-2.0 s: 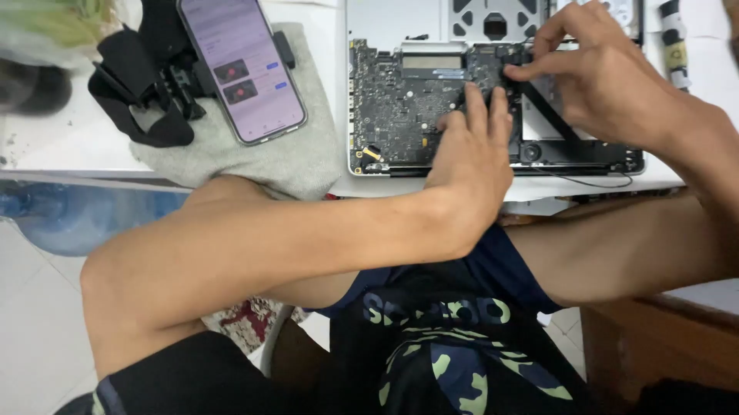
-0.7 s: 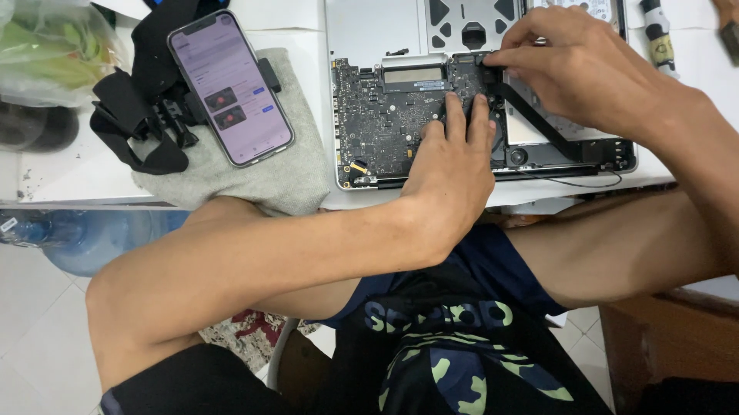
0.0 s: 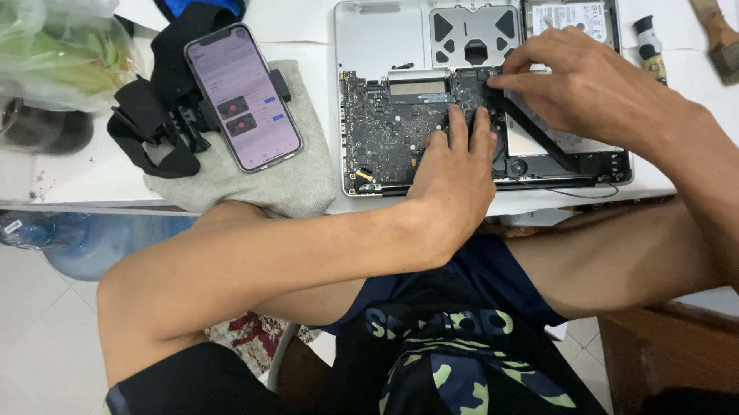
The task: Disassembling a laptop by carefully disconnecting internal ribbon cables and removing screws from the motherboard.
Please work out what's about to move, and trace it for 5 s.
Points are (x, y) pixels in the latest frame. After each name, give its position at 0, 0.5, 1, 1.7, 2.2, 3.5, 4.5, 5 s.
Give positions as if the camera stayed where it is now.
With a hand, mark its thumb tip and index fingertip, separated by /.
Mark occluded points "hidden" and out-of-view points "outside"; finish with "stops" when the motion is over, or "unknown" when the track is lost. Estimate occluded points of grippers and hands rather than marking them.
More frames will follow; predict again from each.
left hand: (465, 184)/(493, 133) (460, 191)/(488, 132) (454, 204)/(486, 140) (473, 184)/(485, 144) (463, 194)/(487, 135) (453, 198)/(474, 151) (462, 188)/(483, 142) (464, 185)/(486, 136)
right hand: (525, 91)/(496, 77) (511, 91)/(492, 82) (513, 91)/(493, 81) (489, 76)/(487, 62) (490, 71)/(488, 59) unknown

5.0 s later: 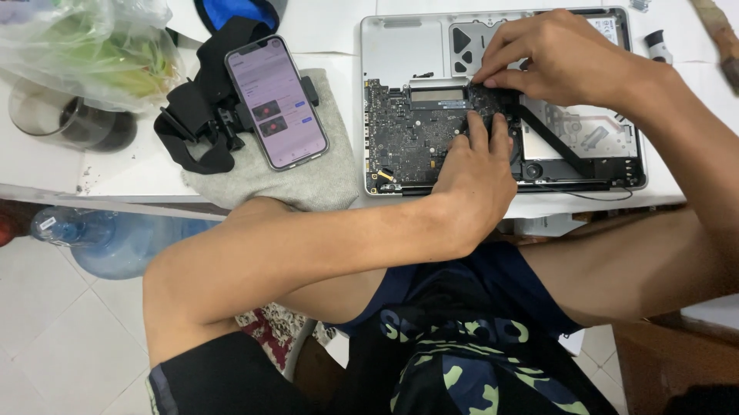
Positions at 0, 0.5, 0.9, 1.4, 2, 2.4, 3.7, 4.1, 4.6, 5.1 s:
black, white and yellow precision screwdriver: (659, 50) (659, 50) (659, 50) (659, 50) (659, 50) (659, 50) (659, 50) (659, 50) (673, 82) (663, 0)
left hand: (481, 188)/(503, 142) (477, 190)/(502, 143) (507, 198)/(501, 149) (462, 72)/(463, 71) (474, 75)/(472, 74) (480, 77)/(482, 73) (474, 55)/(468, 58) (493, 69)/(475, 59) (479, 76)/(470, 70) (474, 51)/(449, 75)
right hand: (490, 83)/(480, 79) (495, 81)/(490, 73) (486, 81)/(485, 74) (504, 82)/(497, 75) (498, 78)/(506, 81) (512, 72)/(508, 74) (620, 23)/(602, 26) (715, 26)/(732, 7) (676, 88)/(681, 61) (623, 19)/outside

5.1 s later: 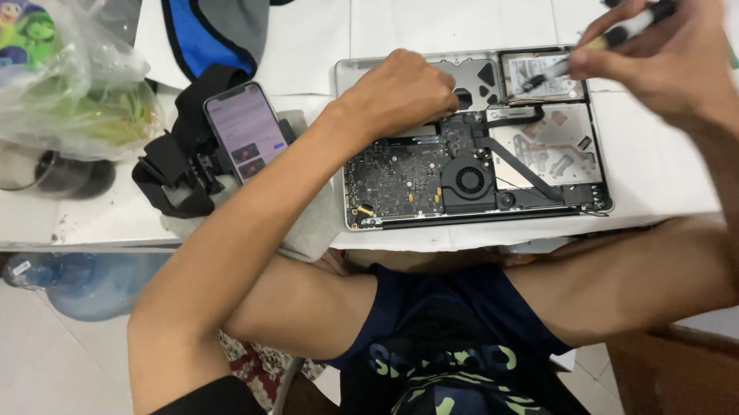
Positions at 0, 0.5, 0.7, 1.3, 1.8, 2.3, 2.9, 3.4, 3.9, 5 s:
black, white and yellow precision screwdriver: (605, 43) (562, 73) (555, 78) (534, 105) (533, 103) (539, 101) (567, 79) (571, 77) (575, 75) (591, 64)
left hand: (440, 89)/(419, 112) (434, 86)/(421, 109) (434, 85)/(421, 109) (441, 100)/(431, 112) (449, 105)/(437, 109) (443, 103)/(432, 112) (459, 119)/(453, 112) (459, 116)/(457, 111) (470, 121)/(453, 115) (481, 126)/(466, 105)
right hand: (571, 60)/(598, 40) (549, 75)/(578, 56) (543, 81)/(573, 60) (525, 109)/(518, 94) (527, 102)/(521, 96) (537, 99)/(529, 92) (569, 73)/(562, 70) (574, 71)/(565, 68) (578, 67)/(568, 67) (593, 60)/(584, 56)

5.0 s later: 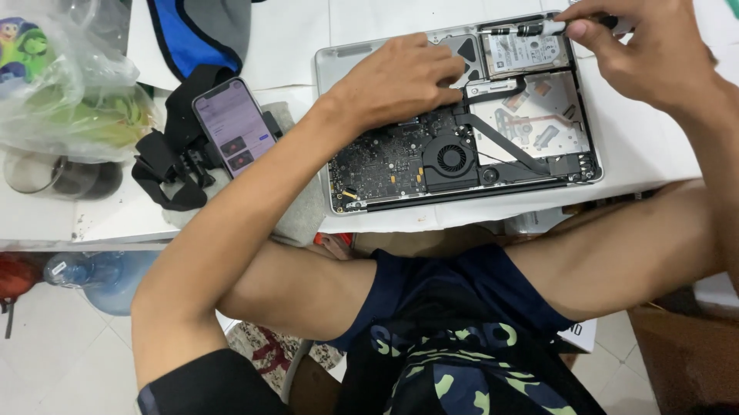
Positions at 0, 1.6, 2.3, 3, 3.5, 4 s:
left hand: (462, 100)/(447, 80) (465, 106)/(447, 104) (455, 113)/(461, 108) (462, 121)/(462, 109) (464, 108)/(463, 92) (460, 96)/(449, 87)

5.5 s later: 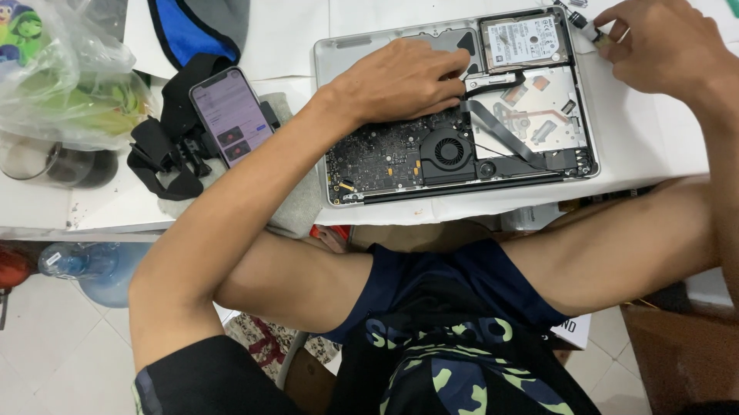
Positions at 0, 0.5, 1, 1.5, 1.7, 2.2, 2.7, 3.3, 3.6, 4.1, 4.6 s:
left hand: (461, 97)/(442, 88) (463, 95)/(441, 85) (461, 95)/(436, 88) (460, 96)/(436, 88) (460, 94)/(434, 88) (456, 95)/(433, 88) (453, 96)/(433, 85) (455, 82)/(429, 82) (453, 84)/(426, 83) (443, 81)/(433, 79) (447, 78)/(427, 77)
right hand: (615, 49)/(599, 29) (484, 102)/(480, 88) (470, 120)/(465, 107) (468, 116)/(462, 105) (475, 120)/(461, 107) (475, 123)/(466, 111) (471, 104)/(464, 95) (476, 109)/(454, 99) (482, 110)/(455, 101) (478, 99)/(455, 87) (480, 99)/(453, 89)

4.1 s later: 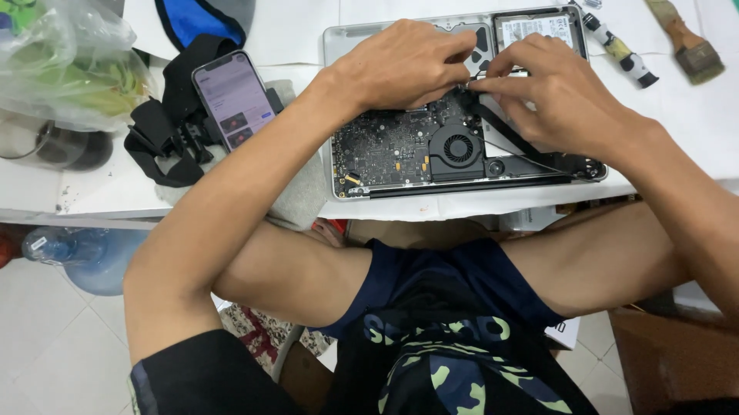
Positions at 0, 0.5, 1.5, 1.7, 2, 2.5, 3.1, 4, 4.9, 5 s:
left hand: (455, 77)/(445, 75) (460, 74)/(440, 72) (459, 77)/(439, 75) (458, 76)/(439, 75) (456, 76)/(439, 75) (438, 75)/(430, 71) (436, 77)/(427, 77) (444, 78)/(426, 74) stops
right hand: (491, 97)/(468, 84) (492, 97)/(465, 86) (506, 92)/(468, 85) (491, 99)/(466, 87) (497, 98)/(468, 91) (486, 91)/(457, 76) (487, 101)/(456, 80) (483, 93)/(458, 80) (489, 98)/(458, 80) (489, 97)/(459, 81)

